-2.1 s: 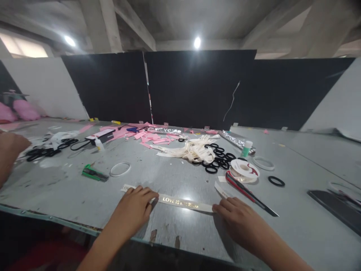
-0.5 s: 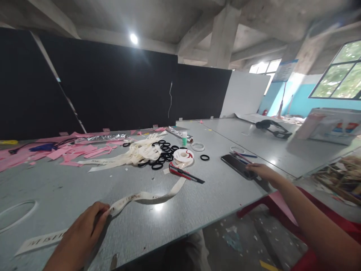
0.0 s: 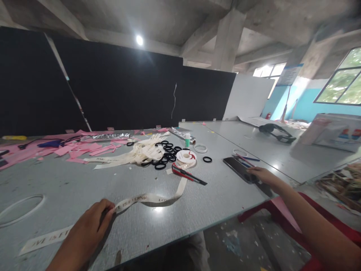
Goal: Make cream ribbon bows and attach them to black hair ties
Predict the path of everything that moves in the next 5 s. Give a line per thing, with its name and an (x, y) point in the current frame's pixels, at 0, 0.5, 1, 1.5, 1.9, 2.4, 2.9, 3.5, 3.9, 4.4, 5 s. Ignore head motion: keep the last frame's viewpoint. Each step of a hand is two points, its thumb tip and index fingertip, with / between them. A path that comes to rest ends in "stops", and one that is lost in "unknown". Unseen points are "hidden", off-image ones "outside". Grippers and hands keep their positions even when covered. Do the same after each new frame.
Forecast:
cream ribbon with gold lettering: (131, 201) (131, 203) (130, 206) (138, 183) (139, 167) (138, 160) (132, 164) (128, 163) (128, 157) (135, 158) (138, 160)
left hand: (116, 211)/(112, 212) (115, 211)/(112, 214) (117, 213)/(118, 208) (134, 179)/(135, 175) (140, 159)/(140, 156) (124, 150)/(133, 152) (125, 162)/(128, 168) (105, 151)/(105, 165) (114, 152)/(118, 155) (118, 150)/(123, 157) (136, 154)/(139, 156)
right hand: (247, 170)/(246, 171) (247, 167)/(247, 172) (246, 163)/(246, 164) (135, 176)/(139, 187) (143, 154)/(144, 172) (147, 150)/(147, 159) (144, 152)/(145, 160) (148, 152)/(151, 161) (147, 154)/(148, 160) (150, 148)/(149, 155) (141, 157)/(143, 163)

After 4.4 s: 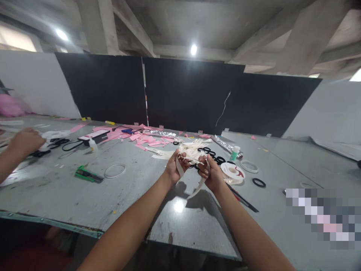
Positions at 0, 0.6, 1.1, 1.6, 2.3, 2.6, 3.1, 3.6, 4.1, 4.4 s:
cream ribbon with gold lettering: (192, 160) (193, 162) (189, 162) (192, 166) (193, 169) (193, 167) (191, 165) (191, 164) (193, 164) (194, 163)
left hand: (179, 149)/(181, 155) (194, 157)/(193, 159) (190, 157)/(186, 155) (195, 169)/(191, 149) (192, 168)/(195, 151) (192, 167)/(192, 151) (193, 167)/(186, 148) (189, 163)/(188, 156) (190, 160)/(189, 160) (191, 159)/(191, 159)
right hand: (207, 155)/(204, 160) (197, 160)/(197, 166) (195, 161)/(195, 158) (193, 162)/(192, 163) (193, 164)/(195, 166) (192, 162)/(191, 165) (190, 166)/(190, 168) (193, 165)/(191, 167) (196, 161)/(193, 162) (198, 160)/(195, 161)

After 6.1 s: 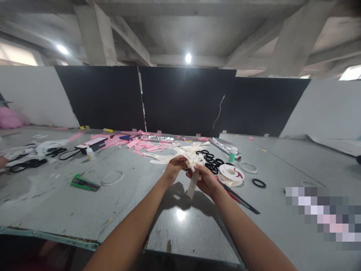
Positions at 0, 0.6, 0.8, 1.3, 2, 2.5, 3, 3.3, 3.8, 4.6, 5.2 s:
left hand: (189, 162)/(189, 161) (187, 161)/(187, 160) (185, 158)/(188, 159) (186, 162)/(188, 156) (190, 163)/(190, 165) (192, 165)/(190, 166) (189, 162)/(188, 162) (181, 159)/(181, 162) (183, 162)/(187, 155) (193, 170)/(192, 177) (189, 165)/(181, 168)
right hand: (193, 166)/(191, 162) (194, 163)/(191, 162) (194, 163)/(190, 162) (192, 164)/(190, 164) (195, 160)/(196, 165) (195, 161)/(198, 165) (186, 169)/(186, 169) (195, 161)/(193, 163) (193, 163)/(195, 169) (200, 165)/(204, 171) (201, 162)/(202, 169)

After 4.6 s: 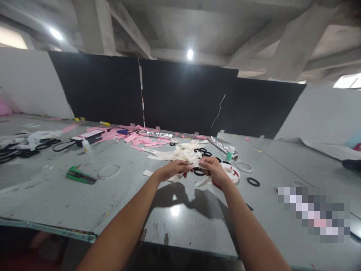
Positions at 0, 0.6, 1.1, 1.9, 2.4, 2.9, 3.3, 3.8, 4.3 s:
cream ribbon with gold lettering: (194, 164) (193, 161) (186, 159) (188, 159) (189, 163) (190, 164) (188, 163) (190, 162) (188, 158)
left hand: (193, 167)/(191, 173) (189, 161)/(181, 164) (177, 150)/(177, 155) (189, 158)/(190, 155) (192, 167)/(189, 153) (187, 163)/(190, 164) (188, 166)/(188, 161) (190, 161)/(187, 161) (184, 154)/(183, 157)
right hand: (199, 161)/(203, 168) (201, 158)/(201, 166) (204, 154)/(200, 162) (191, 160)/(190, 161) (190, 160)/(189, 160) (190, 160)/(187, 163) (187, 164)/(186, 168) (194, 161)/(193, 165) (192, 161)/(189, 157)

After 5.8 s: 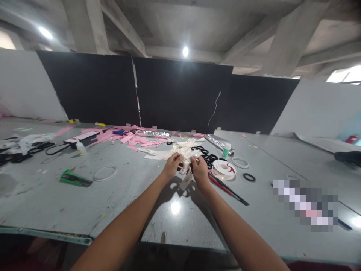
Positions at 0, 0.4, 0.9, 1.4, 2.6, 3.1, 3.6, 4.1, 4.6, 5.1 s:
cream ribbon with gold lettering: (187, 166) (186, 161) (186, 163) (190, 162) (187, 157) (188, 163) stops
left hand: (184, 156)/(183, 160) (184, 156)/(181, 158) (190, 163)/(185, 161) (185, 158)/(184, 157) (180, 154)/(179, 151) (186, 159)/(187, 160) (183, 161)/(183, 158) (184, 161)/(185, 159) (179, 163)/(178, 151) (182, 157)/(184, 160)
right hand: (192, 157)/(191, 158) (190, 158)/(191, 158) (190, 157)/(191, 162) (198, 157)/(198, 161) (195, 155)/(192, 154) (188, 161)/(190, 160) (191, 158)/(189, 161) (193, 156)/(191, 157) (192, 157)/(193, 162) (197, 154)/(197, 158)

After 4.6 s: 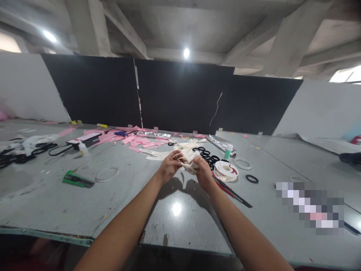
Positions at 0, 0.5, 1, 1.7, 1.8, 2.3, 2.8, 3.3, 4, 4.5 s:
cream ribbon with gold lettering: (188, 165) (190, 164) (190, 164) (192, 162) (192, 162) (189, 162) (185, 163) (185, 165) (184, 161) (187, 157)
left hand: (181, 164)/(180, 153) (184, 158)/(186, 162) (184, 157)/(187, 160) (185, 162)/(186, 158) (185, 162)/(186, 158) (184, 159)/(183, 158) (185, 160)/(183, 159) (185, 158)/(182, 160) (186, 159)/(184, 160) (183, 157)/(182, 152)
right hand: (194, 158)/(195, 163) (199, 155)/(199, 159) (199, 155)/(200, 159) (200, 155)/(201, 159) (200, 155)/(201, 159) (195, 157)/(197, 160) (186, 161)/(188, 162) (188, 161)/(188, 164) (187, 162)/(186, 163) (188, 162)/(190, 166)

